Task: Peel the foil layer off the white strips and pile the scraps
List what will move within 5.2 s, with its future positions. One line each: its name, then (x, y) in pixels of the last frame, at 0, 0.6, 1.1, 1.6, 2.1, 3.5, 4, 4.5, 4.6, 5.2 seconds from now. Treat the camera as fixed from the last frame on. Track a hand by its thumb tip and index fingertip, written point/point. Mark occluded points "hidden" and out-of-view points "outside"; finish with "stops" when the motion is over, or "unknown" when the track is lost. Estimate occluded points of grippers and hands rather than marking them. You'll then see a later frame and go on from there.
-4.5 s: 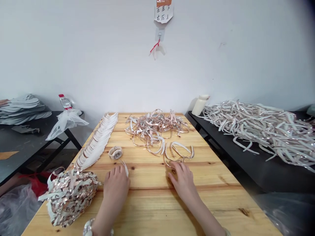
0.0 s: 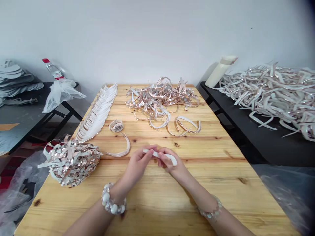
white strip with rose-gold foil: (164, 156) (184, 164) (186, 167) (189, 162) (176, 150) (170, 161) (164, 154) (164, 156) (165, 156) (181, 158)
left hand: (152, 148)/(155, 146) (157, 157)/(158, 161) (157, 169)/(159, 179) (162, 167)/(164, 181) (155, 163)/(160, 170) (158, 175)/(155, 183) (157, 169)/(159, 180) (156, 176)/(162, 186) (156, 177)/(161, 188) (159, 189)/(159, 199)
right hand: (159, 152)/(159, 156) (158, 153)/(162, 167) (157, 159)/(162, 177) (160, 156)/(162, 176) (163, 150)/(166, 168) (171, 152)/(178, 163) (163, 155)/(161, 162) (164, 152)/(162, 166) (165, 150)/(163, 164) (185, 135)/(185, 144)

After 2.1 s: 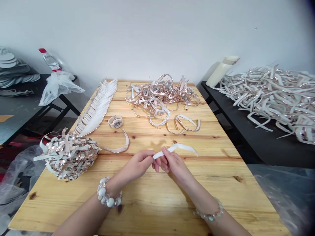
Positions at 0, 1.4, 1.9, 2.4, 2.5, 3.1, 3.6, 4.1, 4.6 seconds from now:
white strip with rose-gold foil: (176, 147) (169, 157) (163, 150) (164, 153) (165, 153) (180, 155) (187, 145) (173, 151) (166, 155)
left hand: (154, 159)/(159, 167) (157, 171)/(154, 179) (157, 165)/(159, 176) (155, 172)/(161, 182) (155, 173)/(160, 184) (158, 185)/(158, 194) (150, 154)/(155, 153) (164, 159)/(164, 169) (169, 166)/(168, 173)
right hand: (162, 147)/(165, 165) (171, 149)/(177, 160) (163, 151)/(160, 159) (164, 148)/(161, 163) (165, 147)/(162, 161) (184, 133)/(184, 142) (196, 133)/(193, 140) (159, 155)/(154, 153) (166, 146)/(163, 153)

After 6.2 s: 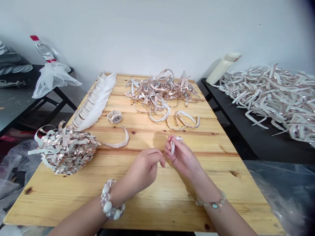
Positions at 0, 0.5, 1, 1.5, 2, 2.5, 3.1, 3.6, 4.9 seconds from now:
white strip with rose-gold foil: (173, 144) (170, 145) (174, 146) (180, 148) (193, 144) (194, 154) (192, 154) (193, 154) (195, 151)
left hand: (153, 163)/(165, 167) (116, 136)/(124, 139) (70, 124)/(74, 130) unknown
right hand: (173, 138)/(171, 140) (165, 144)/(166, 146) (170, 143)/(170, 145) (180, 137)/(181, 139) (193, 135)/(196, 159) (196, 145)/(196, 168) (193, 145)/(192, 168) (196, 147)/(197, 168) (194, 139)/(198, 163)

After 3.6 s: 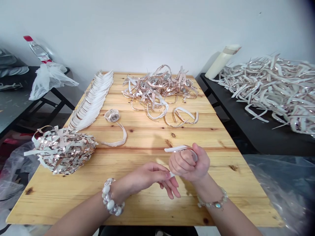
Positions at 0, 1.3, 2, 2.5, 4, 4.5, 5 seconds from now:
white strip with rose-gold foil: (190, 150) (192, 147) (180, 145) (165, 146) (168, 153) (168, 155) (167, 163)
left hand: (175, 175)/(177, 189) (165, 173)/(175, 179) (154, 156)/(158, 163) (157, 159)/(154, 168) (164, 179)/(172, 183) unknown
right hand: (192, 142)/(194, 164) (190, 135)/(195, 159) (184, 128)/(178, 137) (157, 158)/(161, 167) (171, 142)/(177, 152) (179, 140)/(187, 151) (178, 146)/(186, 159)

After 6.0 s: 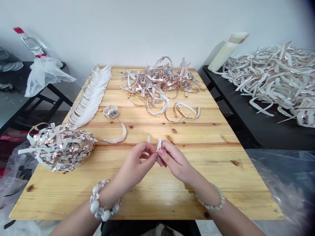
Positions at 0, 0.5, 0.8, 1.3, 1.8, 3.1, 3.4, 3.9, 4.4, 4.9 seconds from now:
white strip with rose-gold foil: (159, 146) (158, 144) (159, 143) (160, 143) (161, 141) (156, 149) (157, 150) (163, 165) (157, 148) (166, 167)
left hand: (158, 153)/(156, 156) (151, 155)/(154, 162) (153, 153)/(153, 157) (151, 152)/(153, 157) (152, 155)/(155, 158) (44, 146)/(46, 147) (50, 141)/(34, 140) (163, 154)/(164, 142) (149, 145)/(154, 143) (159, 159)/(159, 161)
right hand: (159, 149)/(159, 157) (157, 149)/(159, 159) (158, 147)/(156, 157) (160, 146)/(155, 154) (157, 146)/(157, 157) (162, 141)/(161, 152) (162, 144)/(158, 154) (161, 146)/(161, 158) (158, 149)/(159, 156) (161, 156)/(167, 162)

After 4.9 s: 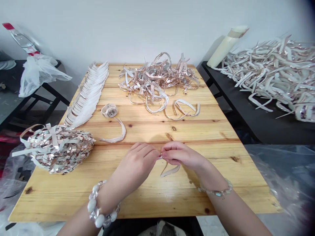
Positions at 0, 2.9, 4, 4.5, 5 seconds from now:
white strip with rose-gold foil: (166, 165) (167, 155) (123, 130) (123, 130) (124, 134)
white strip with rose-gold foil: (169, 118) (169, 118) (171, 117) (161, 135) (171, 131)
left hand: (159, 158)/(160, 160) (100, 151)/(104, 150) (121, 136)/(121, 130) (137, 140)/(138, 134) (145, 142)/(146, 151)
right hand: (161, 155)/(167, 160) (160, 139)/(162, 148) (176, 122)/(174, 122) (165, 134)/(163, 137) (169, 129)/(165, 138)

